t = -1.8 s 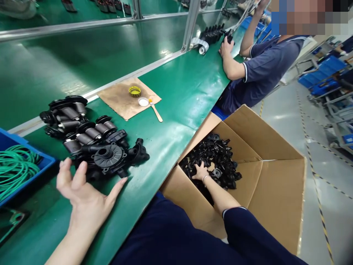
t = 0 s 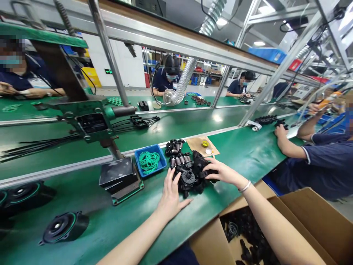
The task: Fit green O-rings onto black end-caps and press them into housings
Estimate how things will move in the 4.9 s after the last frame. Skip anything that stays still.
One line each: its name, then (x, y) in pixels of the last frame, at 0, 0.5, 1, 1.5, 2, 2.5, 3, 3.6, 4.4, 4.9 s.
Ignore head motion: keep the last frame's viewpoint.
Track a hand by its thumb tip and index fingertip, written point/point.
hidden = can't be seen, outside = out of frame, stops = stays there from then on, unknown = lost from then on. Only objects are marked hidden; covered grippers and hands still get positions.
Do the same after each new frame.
black cylindrical housing with green O-ring: (65, 227) (65, 227) (81, 229) (96, 228) stops
black end-cap with spout: hidden (216, 163) (135, 218) (136, 209) (132, 211) (134, 210) (135, 209) (130, 212) (142, 205) (144, 204)
handful of black end-caps: (203, 166) (211, 179) stops
left hand: (189, 197)/(180, 174) (168, 227)/(146, 194) (82, 245)/(74, 213) (115, 133)/(109, 127) (114, 134)/(110, 132) (113, 132)/(107, 131) (108, 130)/(103, 128) unknown
right hand: (205, 178)/(203, 173) (219, 165)/(215, 155) (131, 214)/(131, 204) (132, 213)/(131, 205) (127, 220)/(127, 211) (129, 218)/(130, 207) (129, 217)/(130, 208) (126, 218)/(127, 211) (141, 210)/(138, 203) (141, 208)/(138, 202)

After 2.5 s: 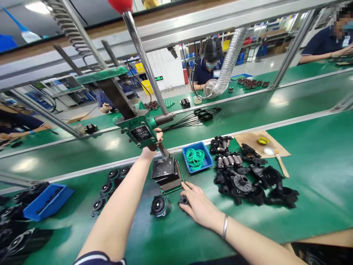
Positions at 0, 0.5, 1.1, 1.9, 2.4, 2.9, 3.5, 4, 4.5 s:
black cylindrical housing with green O-ring: (160, 205) (160, 205) (160, 205) (160, 205) (160, 205) (160, 205) (165, 205) (171, 212) (169, 213)
black end-cap with spout: (185, 199) (185, 199) (182, 201) (191, 197) (192, 197) (195, 198) (195, 194) (167, 204) (170, 204)
right hand: (181, 206)/(181, 196) (181, 205)/(181, 197) (179, 205)/(179, 198) (190, 201)/(187, 195) (190, 200)/(187, 194) (192, 201)/(195, 197) (194, 197)/(197, 191) (167, 209)/(166, 202) (171, 209)/(168, 201)

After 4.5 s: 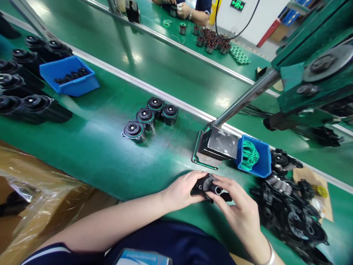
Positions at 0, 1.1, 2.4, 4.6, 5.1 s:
black cylindrical housing with green O-ring: (197, 188) (213, 141) (212, 130) outside outside
black cylindrical housing with green O-ring: (135, 132) (135, 132) (135, 132) hidden (199, 177)
black end-cap with spout: (213, 188) (223, 133) (227, 128) outside hidden
black end-cap with spout: hidden hidden hidden (299, 224) (225, 197)
left hand: (208, 199)/(209, 175) (235, 160)/(241, 134) (244, 152)/(241, 126) unknown

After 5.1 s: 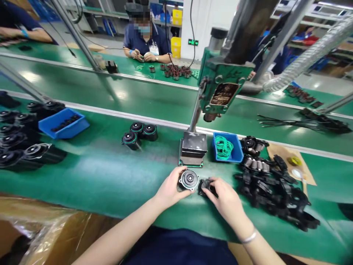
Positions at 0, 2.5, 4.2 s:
black cylindrical housing with green O-ring: (188, 180) (195, 137) (190, 136)
black end-cap with spout: (207, 187) (202, 130) (199, 130)
press lever with red knob: (273, 40) (300, 6) (328, 27)
left hand: (191, 191)/(186, 169) (203, 144)/(199, 125) (204, 144)/(196, 125)

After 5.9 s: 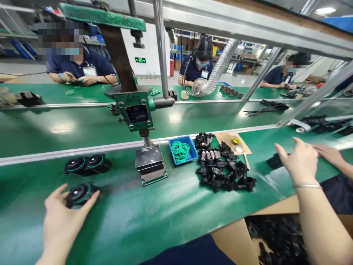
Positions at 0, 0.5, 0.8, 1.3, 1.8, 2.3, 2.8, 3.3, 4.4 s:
black cylindrical housing with green O-ring: hidden (153, 194) (154, 198) (157, 197) (150, 203) (151, 204) (151, 204) (149, 203) (143, 149)
black end-cap with spout: hidden (187, 179) (173, 188) (170, 182) (148, 195) (150, 195) (149, 195) (148, 195) (147, 142)
press lever with red knob: (161, 44) (161, 44) (161, 44) hidden hidden hidden hidden hidden (176, 53)
right hand: (270, 145)/(272, 145) (189, 180)/(183, 179) (175, 191)/(170, 186) (173, 184)/(175, 180) (151, 200)/(150, 193) stops

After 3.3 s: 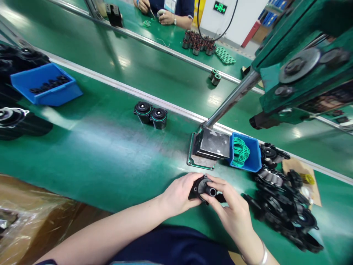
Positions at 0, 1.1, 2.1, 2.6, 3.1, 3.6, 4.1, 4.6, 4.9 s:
black cylindrical housing with green O-ring: (195, 191) (231, 139) (229, 137) (229, 138) (228, 145) (233, 207) outside outside outside
black cylindrical housing with green O-ring: (159, 118) (159, 118) (159, 118) (159, 118) (159, 118) (159, 118) (159, 118) (156, 132) (174, 171)
black end-cap with spout: (208, 190) (250, 135) (245, 134) (247, 134) (248, 143) (257, 220) outside outside outside
left hand: (202, 199)/(205, 176) (233, 152)/(234, 126) (231, 149)/(229, 123) (231, 146)/(230, 121) (232, 155)/(231, 128) (232, 211)/(244, 188) (185, 133)/(179, 109) (163, 145)/(169, 130) (182, 181)/(190, 164)

